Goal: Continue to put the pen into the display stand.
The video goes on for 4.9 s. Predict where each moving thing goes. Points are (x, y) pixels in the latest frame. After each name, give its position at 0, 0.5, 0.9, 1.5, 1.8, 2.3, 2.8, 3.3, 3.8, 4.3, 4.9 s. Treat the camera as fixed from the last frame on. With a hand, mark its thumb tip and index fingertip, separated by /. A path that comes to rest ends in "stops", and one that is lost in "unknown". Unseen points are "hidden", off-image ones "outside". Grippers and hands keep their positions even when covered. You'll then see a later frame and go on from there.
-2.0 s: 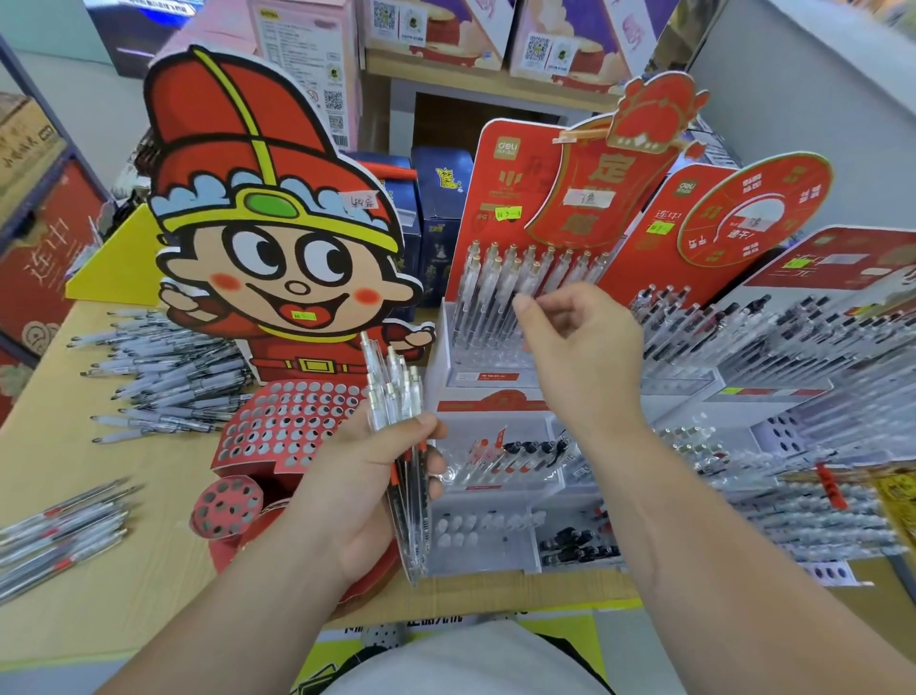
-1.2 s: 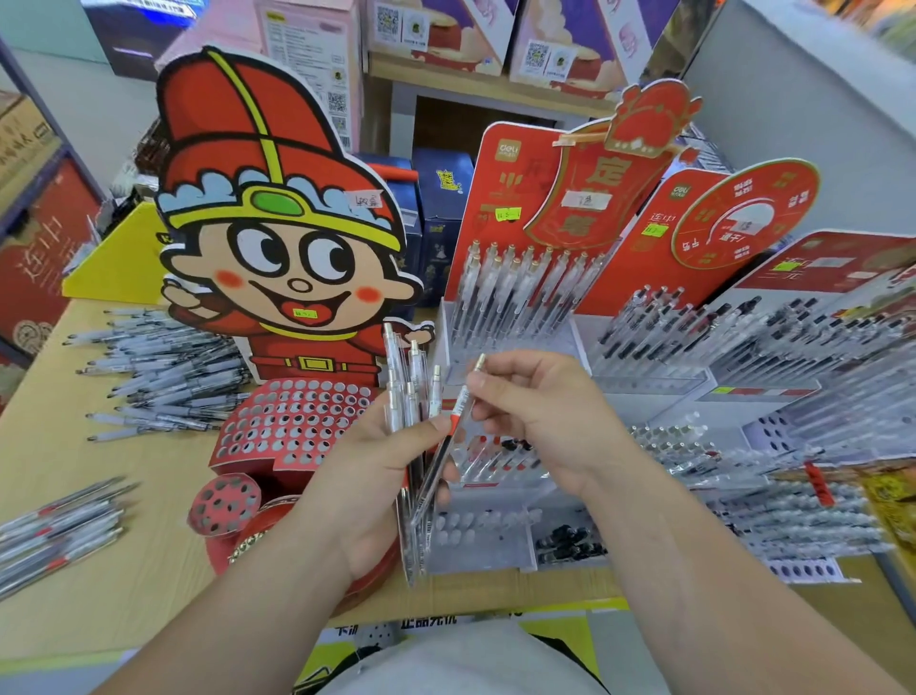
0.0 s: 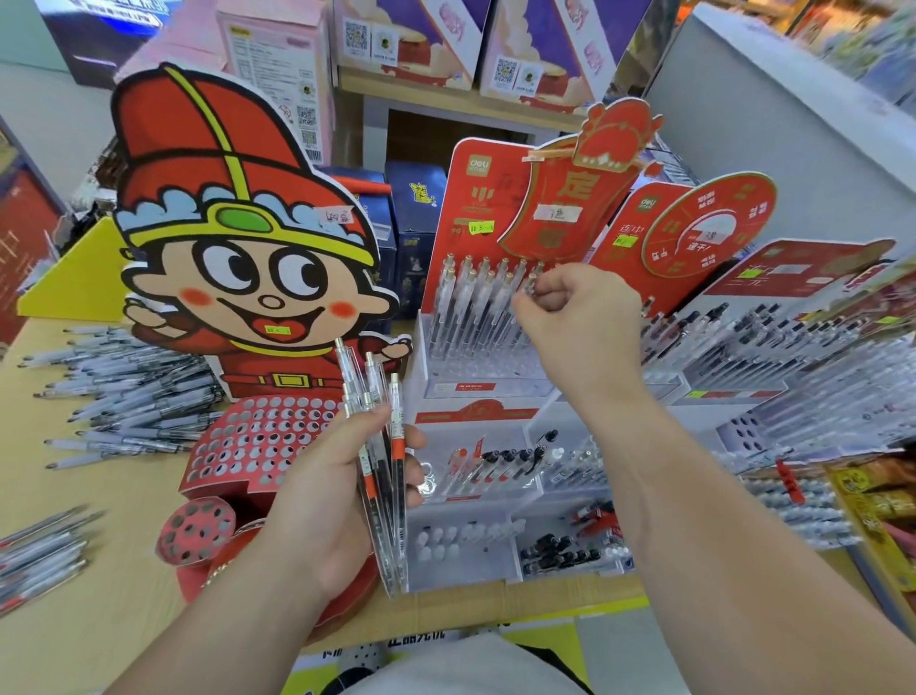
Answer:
bunch of clear pens: (376, 466) (373, 465) (385, 467) (396, 471) (395, 466) (393, 462) (392, 464) (389, 467) (407, 466) (413, 464) (409, 457)
clear gel pen: hidden hidden hidden (441, 452) (443, 443) (576, 297) (533, 318) (527, 319) hidden hidden hidden
clear gel pen: hidden hidden hidden hidden hidden hidden hidden hidden (431, 428) (472, 415) (576, 295)
left hand: (395, 404)/(409, 404) (392, 401)/(411, 406) (414, 429)/(425, 419) (442, 439)/(443, 416) (445, 435)/(439, 413) (420, 427)/(428, 403) (423, 440)/(431, 405) (421, 445)/(428, 406) (454, 451)/(457, 424) (473, 443)/(472, 420) (443, 412)/(454, 402)
right hand: (522, 287)/(527, 290) (517, 292)/(521, 292) (528, 295)/(526, 296) (462, 390)/(453, 388) (464, 388)/(464, 394) (604, 274)/(609, 275) (544, 292)/(548, 288) (535, 293)/(543, 298) (449, 384)/(456, 383) (498, 360)/(496, 363) (596, 269)/(606, 266)

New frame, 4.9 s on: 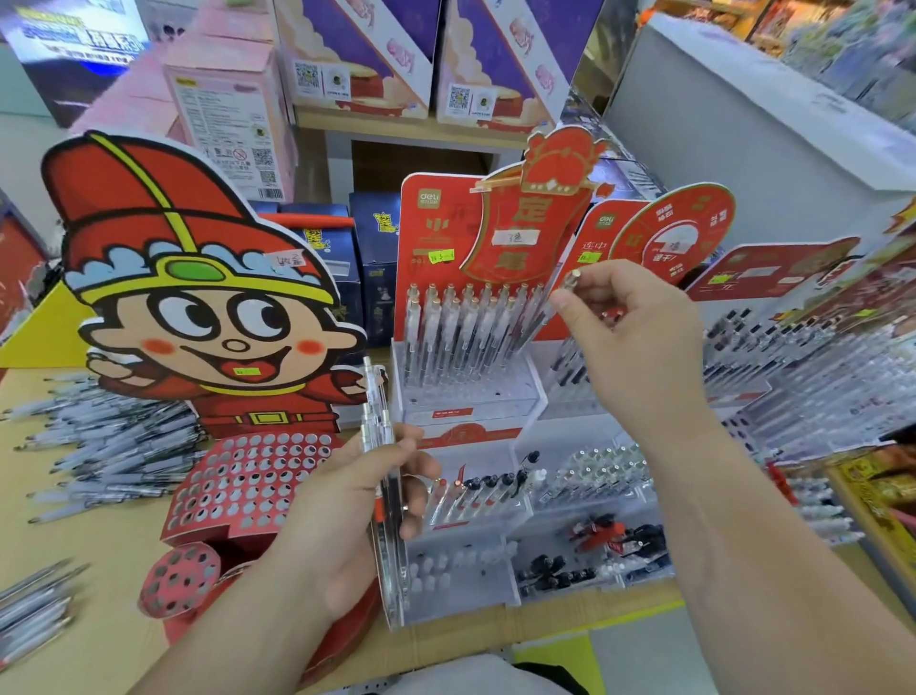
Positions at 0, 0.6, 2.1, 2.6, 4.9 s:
bunch of clear pens: (384, 494) (375, 500) (416, 536) (397, 516) hidden
clear gel pen: (541, 318) (519, 334) hidden hidden hidden
clear gel pen: hidden hidden (453, 439) (592, 294) hidden
left hand: (416, 445)/(428, 434) (407, 450)/(415, 434) (478, 484)/(503, 483) (436, 447)/(439, 453) unknown
right hand: (558, 291)/(567, 287) (532, 307)/(542, 301) (463, 395)/(457, 408) (620, 258)/(618, 264) (366, 480)/(364, 464)

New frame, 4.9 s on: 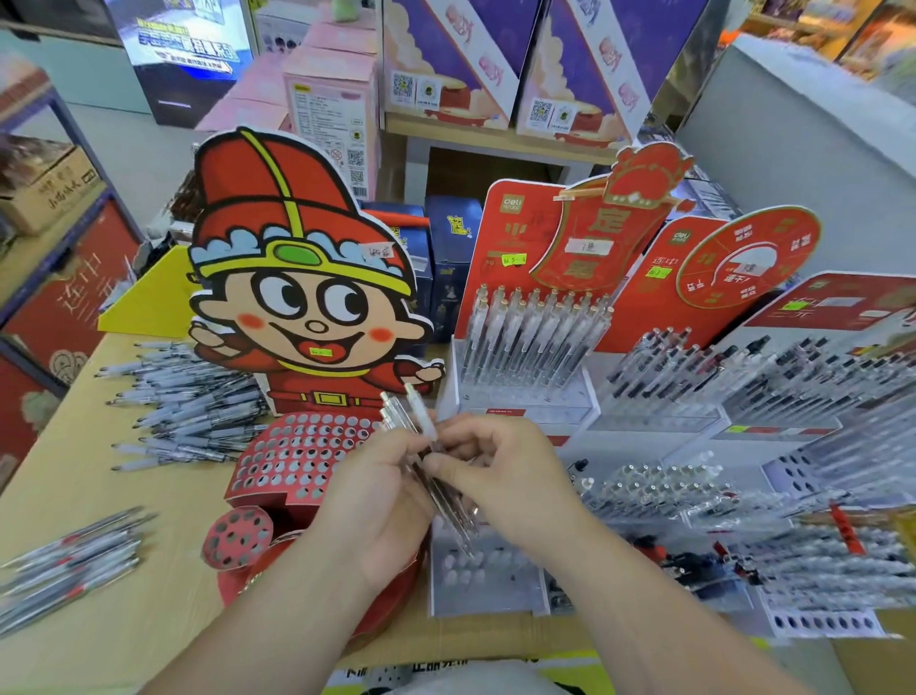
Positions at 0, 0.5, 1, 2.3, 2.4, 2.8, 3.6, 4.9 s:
bunch of clear pens: hidden (401, 480) (391, 488) (436, 517) hidden hidden hidden hidden
clear gel pen: (437, 451) (512, 337) (471, 371) hidden hidden hidden hidden hidden
clear gel pen: hidden hidden hidden (463, 463) (483, 437) (534, 331) (489, 363) hidden
clear gel pen: hidden hidden hidden hidden (435, 511) (404, 507) (399, 511) (495, 440)
right hand: (421, 465)/(422, 450) (501, 341)/(509, 345) (472, 351)/(480, 352) (473, 414)/(477, 427) (502, 383)/(504, 399) (549, 306)/(556, 314) (492, 333)/(502, 348) (497, 405)/(503, 411)

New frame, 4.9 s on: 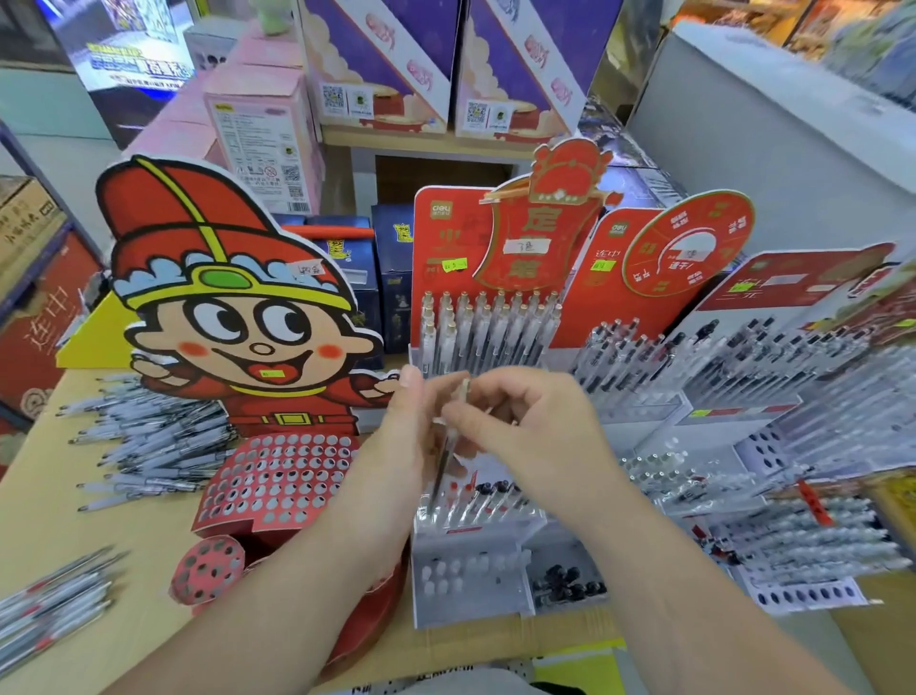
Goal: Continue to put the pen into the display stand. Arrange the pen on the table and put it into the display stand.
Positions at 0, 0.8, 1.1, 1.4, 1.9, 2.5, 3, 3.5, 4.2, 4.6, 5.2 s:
clear gel pen: (447, 447) (468, 358) (465, 365) (462, 366) hidden hidden hidden hidden hidden hidden hidden
left hand: (418, 374)/(461, 407) (420, 397)/(418, 404) (420, 400)/(418, 404) (416, 400)/(415, 404) (342, 446)/(345, 448) (44, 590)/(31, 597) outside outside (38, 594)/(50, 564) (39, 612)/(37, 577) (55, 584)/(49, 565)
right hand: (447, 412)/(453, 417) (467, 333)/(476, 331) (464, 336)/(474, 340) (459, 338)/(469, 352) (456, 410)/(459, 423) (130, 560)/(142, 552) (27, 609)/(54, 603) (75, 607)/(105, 609) (47, 618)/(55, 648) (41, 614)/(50, 643) (36, 603)/(60, 639)

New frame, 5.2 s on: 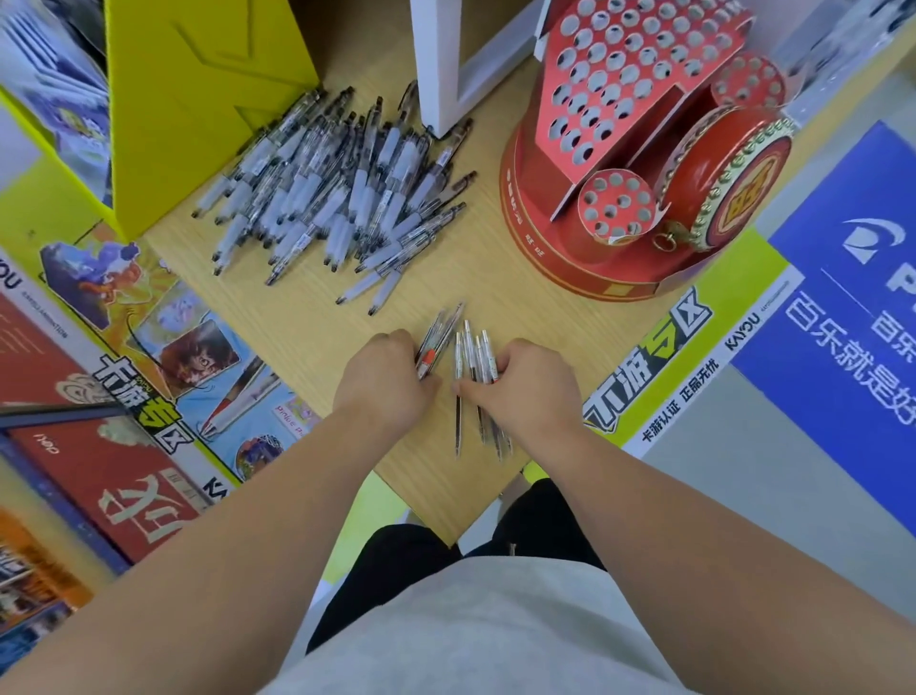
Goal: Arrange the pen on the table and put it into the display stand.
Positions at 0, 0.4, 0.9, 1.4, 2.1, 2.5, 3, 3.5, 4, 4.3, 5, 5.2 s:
bunch of clear pens with red labels: (458, 375) (449, 380) (403, 364) (371, 388) (430, 375) (417, 371) (340, 386) (322, 385) (341, 385) (337, 383) (273, 414) (306, 426)
clear gel pen: hidden hidden (427, 362) (427, 362) (427, 362) (427, 362) (427, 362) (427, 362) (427, 362) (436, 366) (457, 375) (466, 378)
left hand: (429, 370)/(407, 364) (408, 380)/(390, 371) (412, 379)/(385, 374) (390, 398)/(386, 391) (425, 370)/(451, 341) (419, 319)/(454, 322) (364, 366)/(353, 360) (355, 375)/(346, 364) (358, 359)/(361, 364) (362, 361)/(364, 353) (288, 383)/(293, 371) (323, 389)/(327, 382)
right hand: (449, 380)/(496, 381) (466, 380)/(496, 387) (484, 387)/(509, 394) (487, 389)/(510, 392) (441, 353)/(449, 365) (407, 342)/(410, 334) (438, 382)/(493, 396) (454, 395)/(476, 403) (416, 389)/(437, 399) (319, 413)/(343, 400) (419, 385)/(428, 383) (421, 383)/(427, 371)

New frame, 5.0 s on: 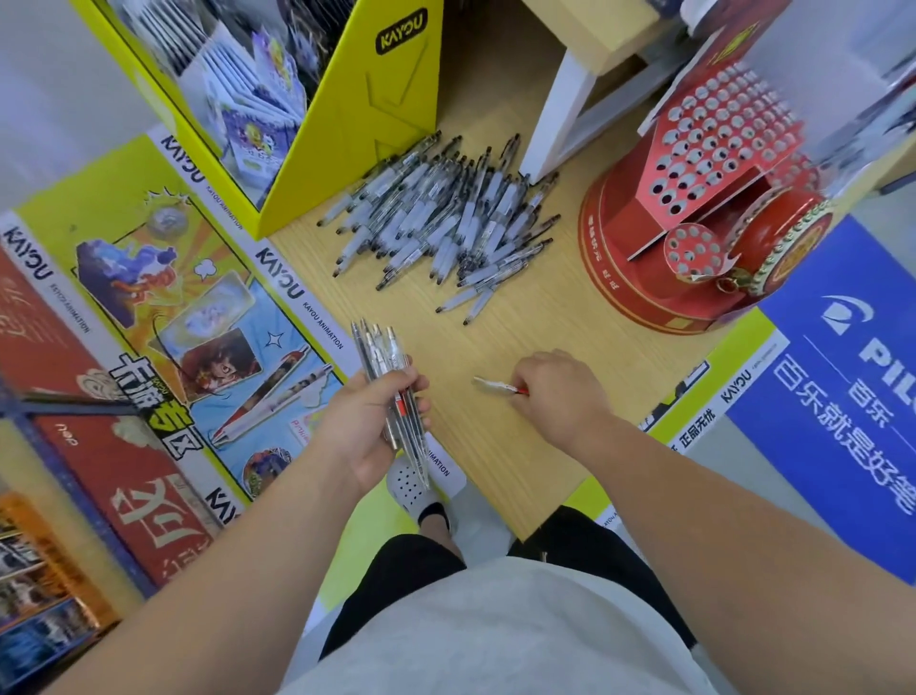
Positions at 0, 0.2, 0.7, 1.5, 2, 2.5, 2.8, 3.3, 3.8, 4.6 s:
bunch of clear pens with red labels: (395, 398) (426, 411) (661, 364) outside outside outside outside outside outside outside
clear gel pen: (518, 390) (532, 393) (744, 327) outside outside outside outside outside outside hidden
left hand: (417, 371)/(415, 363) (449, 379)/(447, 374) (701, 331)/(678, 318) outside outside outside outside outside outside outside
right hand: (509, 389)/(517, 388) (523, 384)/(525, 375) (815, 338)/(827, 328) outside outside outside outside outside outside outside

